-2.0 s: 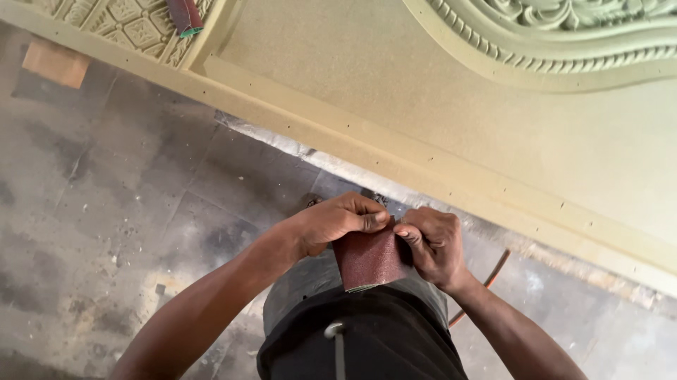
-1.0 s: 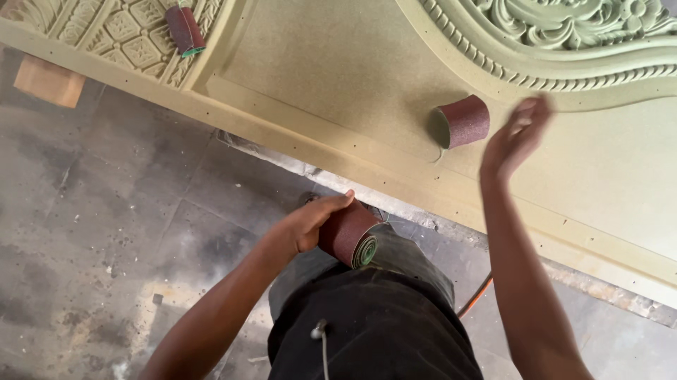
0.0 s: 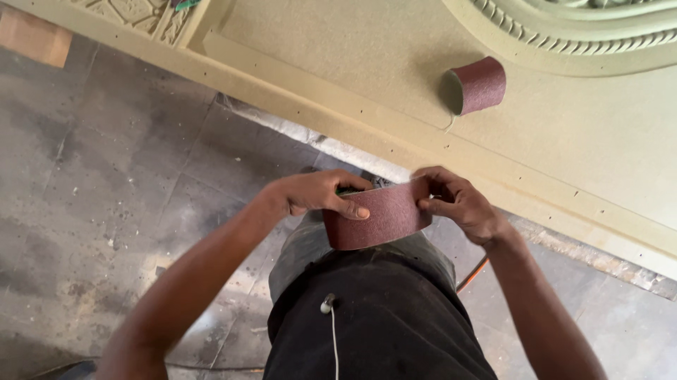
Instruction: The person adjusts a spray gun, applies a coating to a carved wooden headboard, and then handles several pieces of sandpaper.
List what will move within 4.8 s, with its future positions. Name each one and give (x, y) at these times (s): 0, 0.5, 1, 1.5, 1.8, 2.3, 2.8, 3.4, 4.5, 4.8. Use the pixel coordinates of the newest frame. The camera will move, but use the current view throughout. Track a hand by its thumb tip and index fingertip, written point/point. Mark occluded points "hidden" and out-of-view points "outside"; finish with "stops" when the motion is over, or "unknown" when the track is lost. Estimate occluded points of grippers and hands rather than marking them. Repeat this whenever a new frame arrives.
maroon sandpaper roll: (365, 218) (364, 240) (353, 235) (338, 242) (345, 242) (348, 202) (211, 151) (339, 185) (346, 202) (345, 204)
green-backed maroon sandpaper piece: hidden hidden hidden hidden hidden (405, 200) (512, 132) (390, 95) stops
left hand: (365, 217)/(373, 190) (371, 237)/(379, 219) (369, 210)/(368, 222) (355, 207)/(360, 220) (360, 201)/(358, 219) (352, 165)/(365, 166) (193, 124)/(200, 118) (314, 152)/(333, 150) (346, 191)/(344, 185) (330, 209)/(348, 177)
right hand: (424, 200)/(422, 173) (383, 227)/(379, 225) (367, 218)/(366, 214) (353, 223)/(369, 213) (369, 212)/(377, 215) (401, 210)/(393, 183) (484, 124)/(475, 121) (387, 121)/(387, 103) (403, 166)/(409, 157) (409, 171)/(416, 165)

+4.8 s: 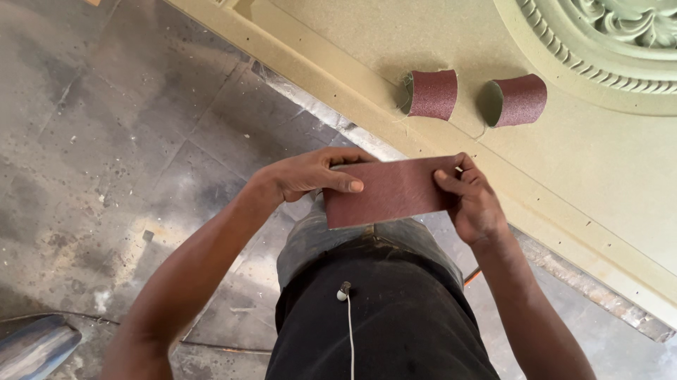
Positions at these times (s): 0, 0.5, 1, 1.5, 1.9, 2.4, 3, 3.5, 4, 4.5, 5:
maroon sandpaper roll: (370, 194) (363, 201) (370, 221) (369, 231) (366, 223) (357, 216) (319, 219) (334, 218) (368, 213) (360, 291) outside
green-backed maroon sandpaper piece: hidden hidden hidden hidden hidden hidden hidden hidden hidden (364, 252) outside
left hand: (361, 195)/(376, 168) (363, 187)/(358, 186) (394, 204)/(392, 204) (397, 207)/(397, 209) (395, 191)/(391, 206) (377, 183)/(373, 199) (332, 183)/(332, 189) (344, 179)/(348, 191) (365, 189)/(367, 194) (327, 294)/(338, 282) outside
right hand: (438, 172)/(447, 168) (431, 196)/(430, 184) (389, 209)/(393, 207) (388, 219)/(392, 213) (386, 202)/(386, 205) (366, 192)/(372, 192) (330, 193)/(329, 193) (327, 191)/(352, 193) (397, 197)/(391, 197) (366, 268)/(363, 270) outside

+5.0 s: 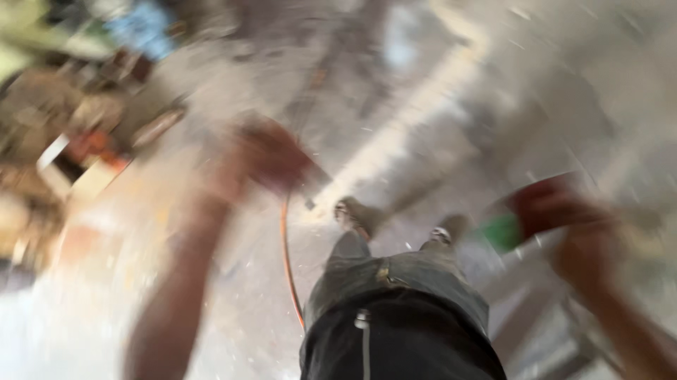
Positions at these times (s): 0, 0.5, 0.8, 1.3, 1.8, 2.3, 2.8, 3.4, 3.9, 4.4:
maroon sandpaper roll: (280, 160) (166, 122) (118, 80) outside outside outside hidden hidden hidden hidden
green-backed maroon sandpaper piece: (532, 211) (230, 54) (121, 8) outside outside outside outside (72, 18) (111, 28) (148, 43)
left hand: (340, 190)/(345, 195) (122, 121)/(131, 110) (101, 85)/(107, 82) outside outside outside outside (59, 22)/(77, 17) (104, 25)/(137, 20) (148, 34)/(184, 44)
right hand: (542, 205)/(512, 212) (237, 35)/(233, 35) (125, 3)/(135, 5) outside outside outside outside (57, 31)/(76, 35) (100, 28)/(124, 27) (129, 47)/(144, 36)

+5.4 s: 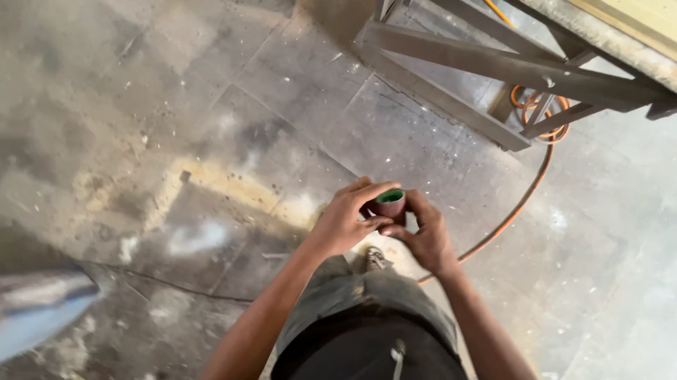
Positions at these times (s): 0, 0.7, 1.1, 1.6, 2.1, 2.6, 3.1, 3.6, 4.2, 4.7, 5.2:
green-backed maroon sandpaper piece: (389, 207) outside outside outside outside outside outside outside outside outside outside
left hand: (390, 225)/(398, 187) (413, 21)/(419, 9) outside outside outside outside outside outside outside outside outside
right hand: (381, 231)/(394, 197) (394, 45)/(393, 32) outside outside outside outside outside outside outside outside outside

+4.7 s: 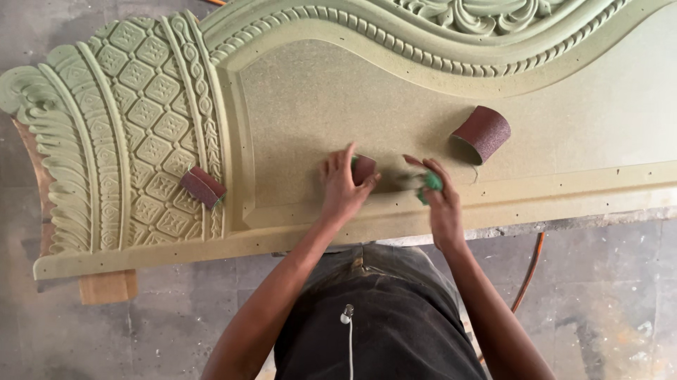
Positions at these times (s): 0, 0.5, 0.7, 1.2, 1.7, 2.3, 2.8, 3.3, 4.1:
green-backed maroon sandpaper piece: (425, 182) (405, 199) (403, 198) (401, 201) (398, 192) (360, 138) (401, 184) (402, 208) (375, 172)
left hand: (381, 175)/(357, 144) (392, 195)/(401, 170) (391, 193)/(398, 177) (395, 189)/(394, 192) (386, 183)/(393, 185) (355, 143)/(357, 138) (394, 176)/(395, 173) (394, 202)/(400, 196) (369, 168)/(368, 170)
right hand: (428, 189)/(424, 162) (416, 192)/(422, 169) (423, 191)/(436, 170) (437, 198)/(430, 195) (436, 222)/(434, 229) (544, 292)/(541, 295) (473, 206)/(478, 184) (435, 201)/(429, 198) (477, 273)/(469, 255)

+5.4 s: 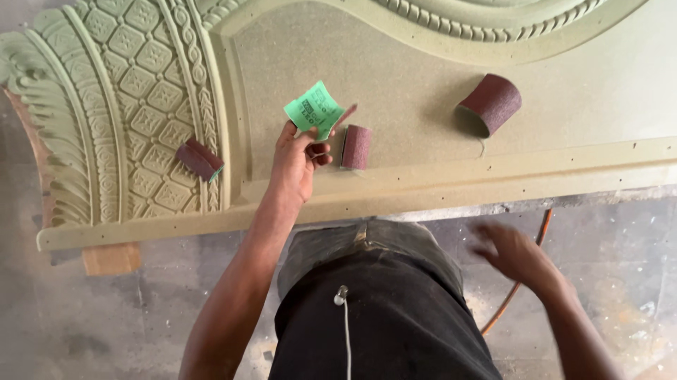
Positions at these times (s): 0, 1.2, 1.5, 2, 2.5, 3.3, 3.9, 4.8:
green-backed maroon sandpaper piece: (317, 112) (377, 156) (380, 158) (391, 144) (393, 154) (374, 152) (378, 174) (314, 131)
left hand: (315, 131)/(314, 118) (377, 162)/(361, 120) (373, 163)/(373, 130) (403, 159)/(391, 143) (396, 158)/(398, 149) (373, 151)/(369, 154) (375, 169)/(373, 171) (316, 135)/(313, 142)
right hand: (469, 251)/(469, 226) (385, 175)/(393, 140) (393, 165)/(393, 134) (404, 156)/(404, 135) (407, 146)/(394, 141) (387, 158)/(378, 160) (386, 146)/(380, 156) (457, 121)/(476, 96)

